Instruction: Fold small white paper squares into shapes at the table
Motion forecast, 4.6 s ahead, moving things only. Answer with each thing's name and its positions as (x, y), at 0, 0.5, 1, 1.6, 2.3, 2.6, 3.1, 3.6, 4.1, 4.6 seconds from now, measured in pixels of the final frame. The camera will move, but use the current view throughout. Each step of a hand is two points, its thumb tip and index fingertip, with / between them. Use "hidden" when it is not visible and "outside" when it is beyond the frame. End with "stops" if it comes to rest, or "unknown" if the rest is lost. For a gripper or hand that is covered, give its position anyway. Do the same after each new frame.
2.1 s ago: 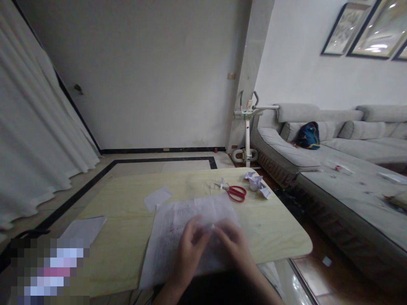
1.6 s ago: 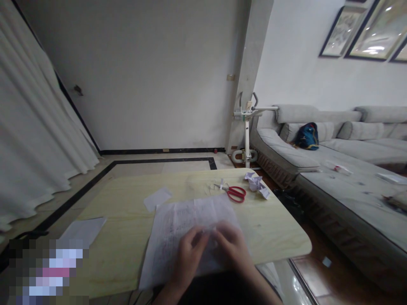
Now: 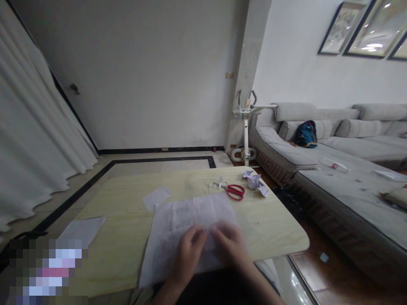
left hand: (208, 229)/(209, 234) (208, 229)/(209, 232) (207, 229)/(209, 234) (207, 229)/(210, 236) (207, 229)/(209, 235) (206, 228)/(209, 233) (205, 228)/(207, 232) (206, 229)/(209, 233) (206, 228)/(207, 230) (204, 227)/(203, 225)

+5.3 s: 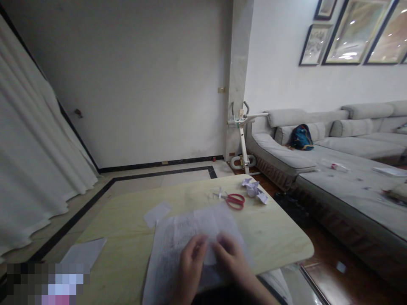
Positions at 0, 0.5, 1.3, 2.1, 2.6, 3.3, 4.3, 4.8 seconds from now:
left hand: (206, 242)/(208, 238) (206, 240)/(208, 239) (206, 245)/(210, 247) (208, 245)/(210, 246) (204, 242)/(206, 247) (202, 250)/(202, 248) (210, 244)/(211, 249) (208, 242)/(209, 249)
right hand: (214, 243)/(220, 253) (215, 241)/(220, 250) (214, 242)/(217, 251) (215, 242)/(218, 251) (214, 243)/(214, 252) (215, 250)/(210, 256) (216, 243)/(211, 250) (213, 244)/(218, 256)

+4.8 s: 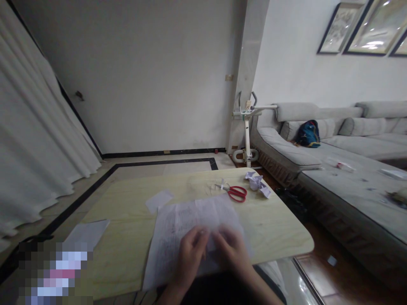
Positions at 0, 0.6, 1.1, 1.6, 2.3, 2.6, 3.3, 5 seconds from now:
left hand: (209, 230)/(209, 236) (209, 230)/(211, 243) (207, 230)/(208, 239) (207, 230)/(209, 235) (207, 230)/(206, 239) (206, 230)/(203, 244) (207, 231)/(203, 241) (205, 238)/(204, 236)

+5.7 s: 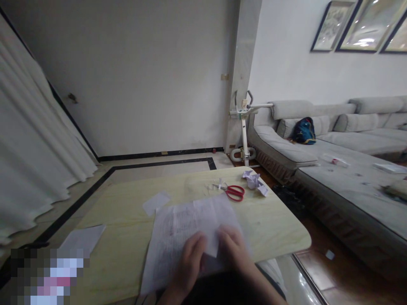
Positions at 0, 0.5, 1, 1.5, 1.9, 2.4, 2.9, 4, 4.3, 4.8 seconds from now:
small folded white paper square: (212, 243) (213, 234) (212, 238) (210, 237) (209, 237) (208, 236) (211, 233) (208, 229) (210, 237) (210, 230)
left hand: (204, 237)/(205, 235) (213, 238)/(211, 224) (209, 234)/(210, 228) (206, 231)/(207, 229) (205, 231)/(205, 240) (202, 231)/(203, 235) (208, 233)/(209, 241) (209, 234)/(208, 236) (211, 238)/(214, 231) (204, 234)/(203, 228)
right hand: (217, 230)/(226, 243) (220, 224)/(222, 239) (215, 229)/(220, 242) (213, 229)/(221, 242) (215, 228)/(220, 242) (211, 234)/(218, 246) (213, 231)/(216, 242) (215, 227)/(222, 240) (214, 229)/(222, 243) (211, 234)/(215, 229)

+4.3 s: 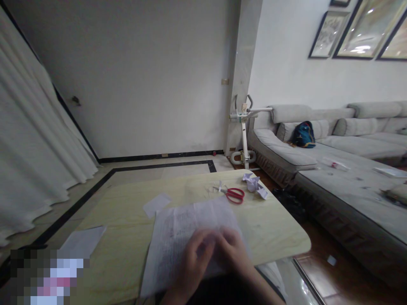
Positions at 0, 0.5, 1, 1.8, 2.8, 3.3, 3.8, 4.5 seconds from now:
left hand: (212, 240)/(215, 234) (204, 237)/(203, 231) (202, 233)/(205, 232) (201, 233)/(202, 229) (202, 235)/(203, 230) (207, 236)/(203, 228) (207, 239)/(209, 226) (212, 242)/(210, 226)
right hand: (214, 232)/(222, 246) (211, 237)/(215, 232) (212, 240)/(210, 228) (215, 239)/(207, 230) (214, 248)/(205, 239) (218, 247)/(207, 236) (215, 232)/(210, 226) (211, 230)/(210, 238)

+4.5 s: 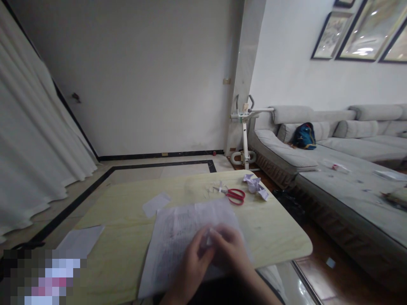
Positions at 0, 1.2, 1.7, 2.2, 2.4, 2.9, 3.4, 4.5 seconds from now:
left hand: (212, 244)/(210, 227) (211, 236)/(211, 237) (211, 237)/(210, 237) (208, 238)/(208, 237) (208, 237)/(207, 236) (208, 238)/(208, 237) (209, 237)/(210, 240) (209, 236)/(207, 235)

